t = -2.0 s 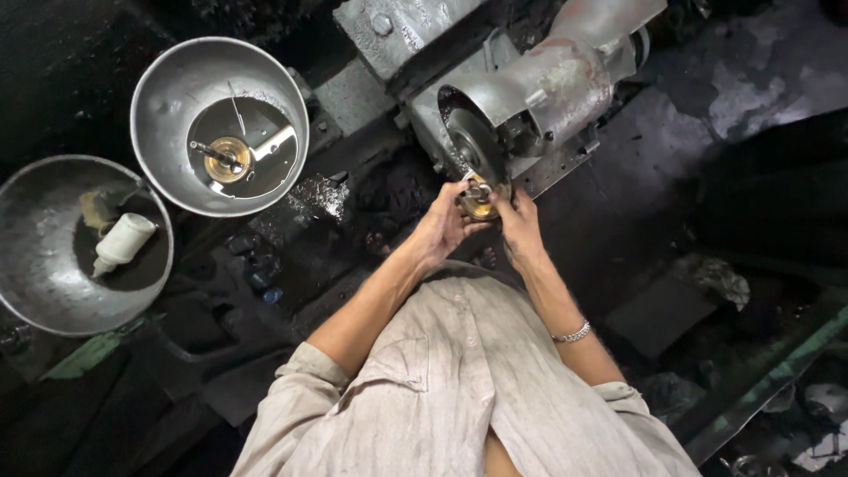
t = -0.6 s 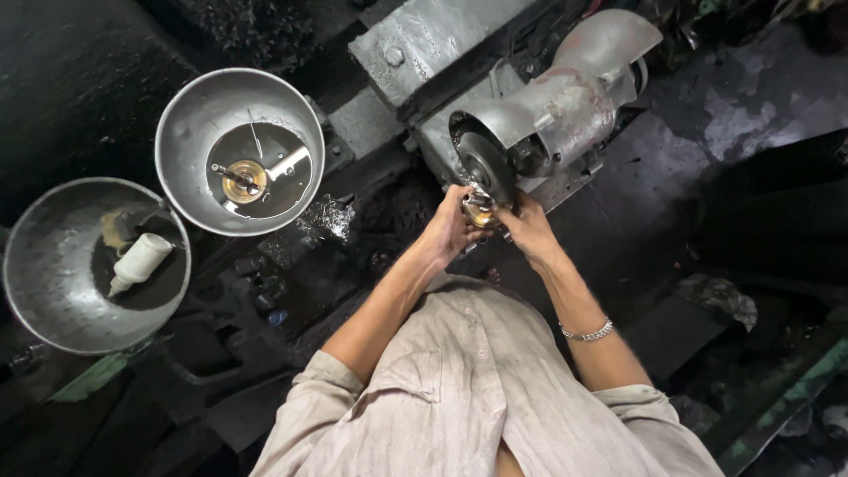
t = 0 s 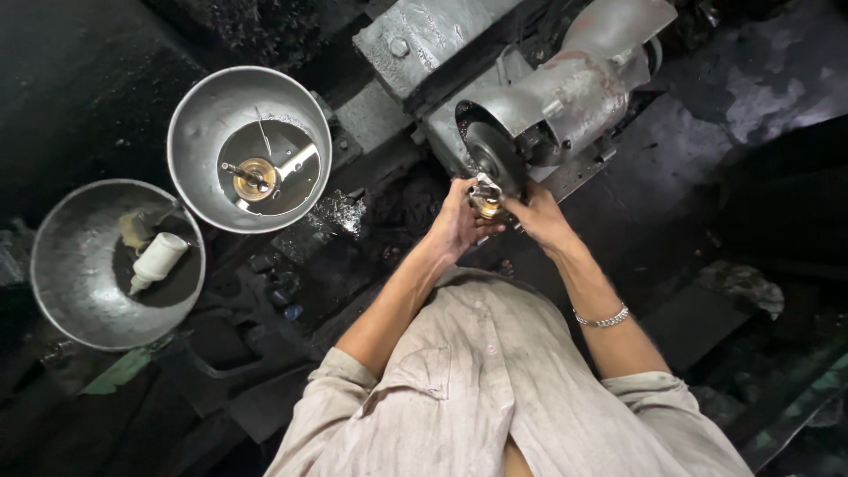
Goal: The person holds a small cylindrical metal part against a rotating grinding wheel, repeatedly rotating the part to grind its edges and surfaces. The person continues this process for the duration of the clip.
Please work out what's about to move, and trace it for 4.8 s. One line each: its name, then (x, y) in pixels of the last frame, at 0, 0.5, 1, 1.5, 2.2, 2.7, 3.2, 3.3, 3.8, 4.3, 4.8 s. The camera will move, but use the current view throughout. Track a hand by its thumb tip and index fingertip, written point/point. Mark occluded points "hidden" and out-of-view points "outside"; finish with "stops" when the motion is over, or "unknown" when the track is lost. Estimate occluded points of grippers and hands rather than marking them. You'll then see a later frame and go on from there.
round metal part with shaft: (486, 199) (497, 205) (502, 215) (485, 204) (510, 210) (499, 215) (489, 209) (496, 212) (488, 207) (491, 204) (513, 209)
left hand: (471, 178)/(500, 193) (479, 182)/(508, 197) (482, 196)/(511, 210) (466, 184)/(504, 201) (486, 182)/(523, 207) (477, 195)/(510, 212) (467, 193)/(501, 208) (474, 195)/(506, 211) (468, 192)/(498, 209) (469, 180)/(503, 201) (492, 200)/(514, 218)
right hand: (504, 199)/(502, 183) (512, 204)/(510, 187) (511, 215)/(510, 203) (498, 204)/(495, 187) (527, 210)/(527, 190) (509, 218)/(510, 193) (500, 214)/(501, 193) (505, 218)/(507, 194) (500, 210)/(501, 189) (506, 202)/(506, 177) (522, 216)/(522, 187)

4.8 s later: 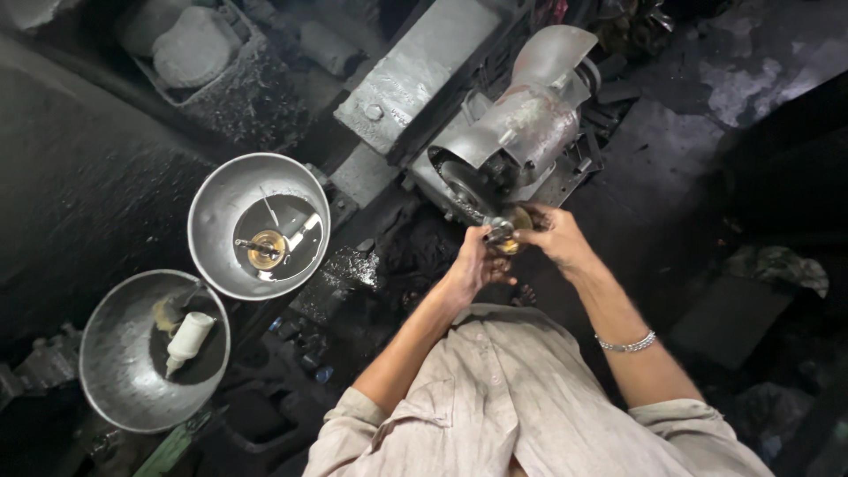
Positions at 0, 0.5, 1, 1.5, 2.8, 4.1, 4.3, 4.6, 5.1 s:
round metal part with shaft: (506, 232) (488, 236) (497, 246) (510, 232) (485, 228) (481, 228) (480, 233) (492, 231) (501, 234)
left hand: (484, 228)/(510, 241) (466, 228)/(496, 244) (488, 250)/(494, 242) (494, 230)/(511, 230) (461, 209)/(494, 222) (463, 211)/(493, 225) (461, 222)/(492, 234) (470, 216)/(500, 232) (480, 221)/(506, 238)
right hand: (515, 237)/(510, 210) (498, 238)/(495, 217) (509, 243)/(501, 216) (517, 225)/(513, 214) (496, 231)/(492, 205) (495, 229)/(492, 208) (491, 238)/(489, 217) (503, 237)/(499, 210) (509, 241)/(507, 214)

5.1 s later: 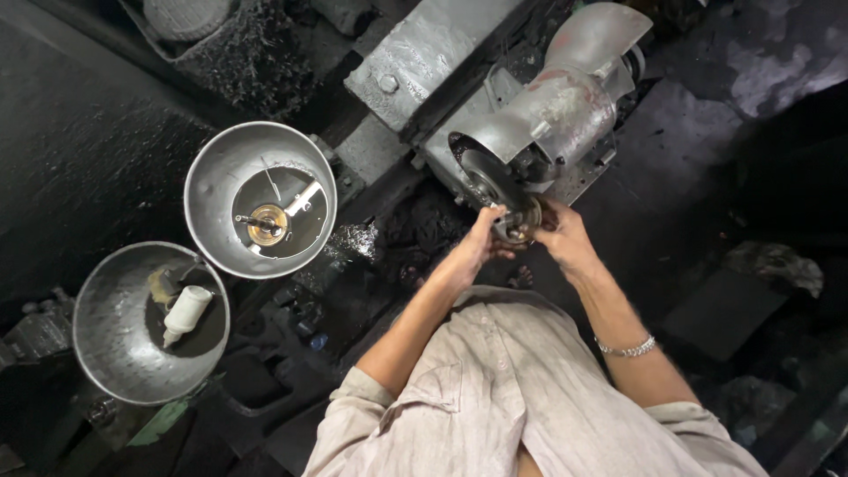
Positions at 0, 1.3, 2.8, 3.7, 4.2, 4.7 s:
round metal part with shaft: (514, 224) (495, 225) (502, 222) (492, 226) (487, 221) (492, 218)
left hand: (494, 210)/(517, 227) (474, 210)/(509, 230) (475, 203)/(516, 209) (469, 212)/(508, 220) (462, 205)/(503, 216) (468, 203)/(507, 210)
right hand: (522, 232)/(521, 203) (509, 235)/(509, 207) (517, 218)/(514, 199) (508, 224)/(508, 218) (502, 214)/(503, 202) (506, 212)/(503, 196)

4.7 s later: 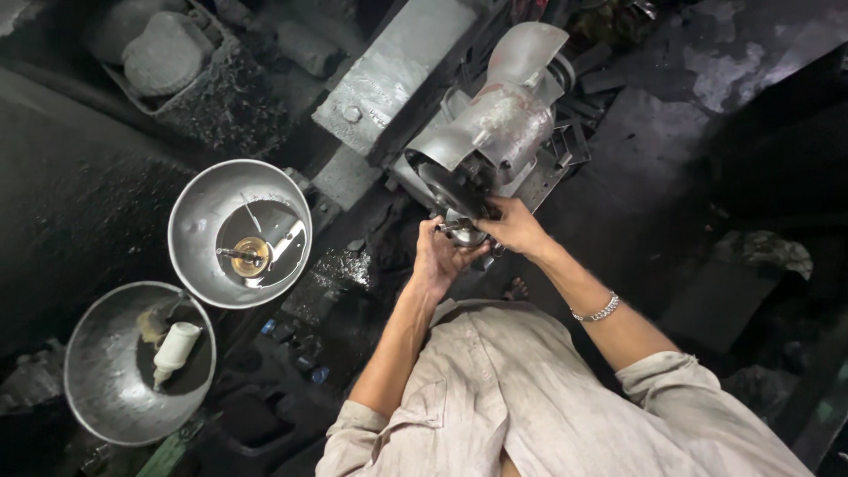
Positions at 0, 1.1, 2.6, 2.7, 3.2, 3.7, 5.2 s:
round metal part with shaft: (464, 228) (486, 249) (471, 227) (469, 230) (475, 226) (484, 225) (482, 228)
left hand: (437, 216)/(476, 219) (469, 249)/(481, 238) (443, 213)/(482, 222) (441, 216)/(481, 224) (449, 214)/(488, 223) (461, 216)/(497, 227) (461, 221)/(493, 225)
right hand: (477, 222)/(473, 207) (495, 246)/(492, 231) (481, 227)/(479, 199) (480, 229)/(478, 203) (486, 227)/(480, 202) (494, 230)/(488, 201) (488, 216)/(480, 203)

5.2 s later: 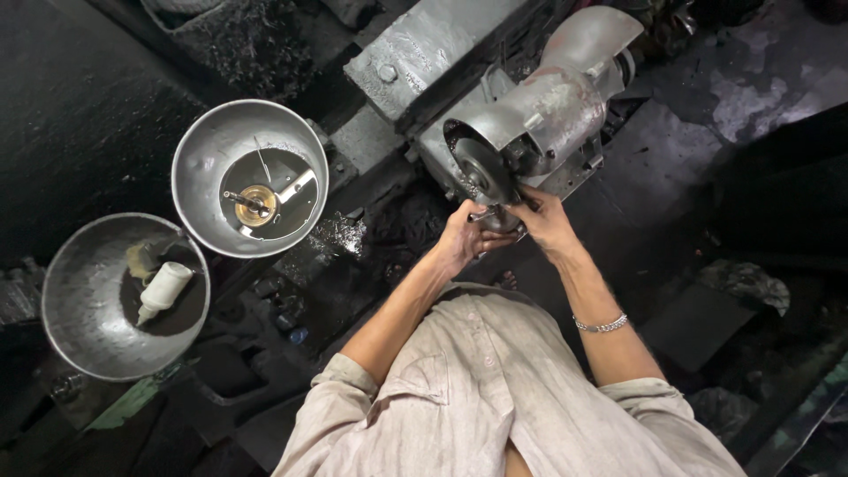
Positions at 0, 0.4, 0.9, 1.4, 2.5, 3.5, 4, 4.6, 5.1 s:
round metal part with shaft: (500, 216) (489, 218) (508, 235) (519, 215) (505, 230) (492, 217) (478, 209) (501, 218) (486, 232)
left hand: (481, 205)/(511, 215) (475, 212)/(502, 219) (503, 239)/(508, 231) (505, 216)/(516, 216) (498, 234)/(501, 224) (473, 204)/(504, 214) (462, 200)/(491, 209) (477, 203)/(513, 220) (475, 231)/(496, 234)
right hand: (509, 205)/(502, 190) (500, 211)/(495, 199) (517, 227)/(513, 218) (529, 216)/(524, 209) (516, 225)/(512, 217) (506, 218)/(501, 204) (491, 213)/(493, 195) (512, 232)/(511, 199) (501, 238)/(493, 218)

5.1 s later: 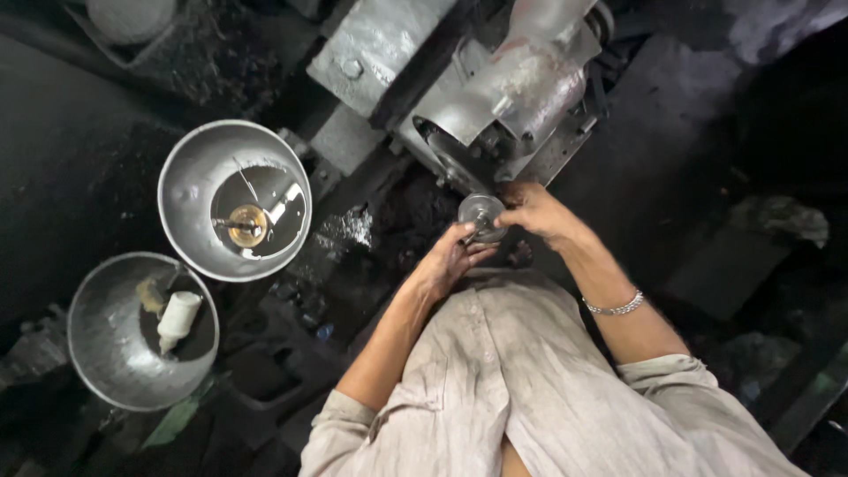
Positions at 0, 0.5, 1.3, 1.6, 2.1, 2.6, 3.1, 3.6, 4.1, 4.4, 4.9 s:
round metal part with shaft: (481, 217) (471, 202) (499, 198) (474, 200) (509, 209) (476, 206) (489, 207) (481, 202) (493, 205) (503, 206) (550, 224)
left hand: (468, 220)/(491, 219) (446, 188)/(493, 195) (465, 191)/(509, 199) (447, 190)/(492, 196) (480, 200)/(516, 202) (450, 197)/(484, 196) (447, 198)/(496, 198) (442, 201)/(486, 189) (456, 202)/(500, 200) (464, 203)/(506, 201) (489, 227)/(533, 220)
right hand: (497, 221)/(488, 201) (487, 206)/(483, 181) (505, 207)/(500, 178) (487, 202)/(484, 180) (517, 219)/(513, 194) (487, 217)/(484, 202) (493, 216)/(498, 190) (487, 211)/(492, 177) (498, 215)/(501, 185) (505, 219)/(511, 191) (537, 235)/(558, 191)

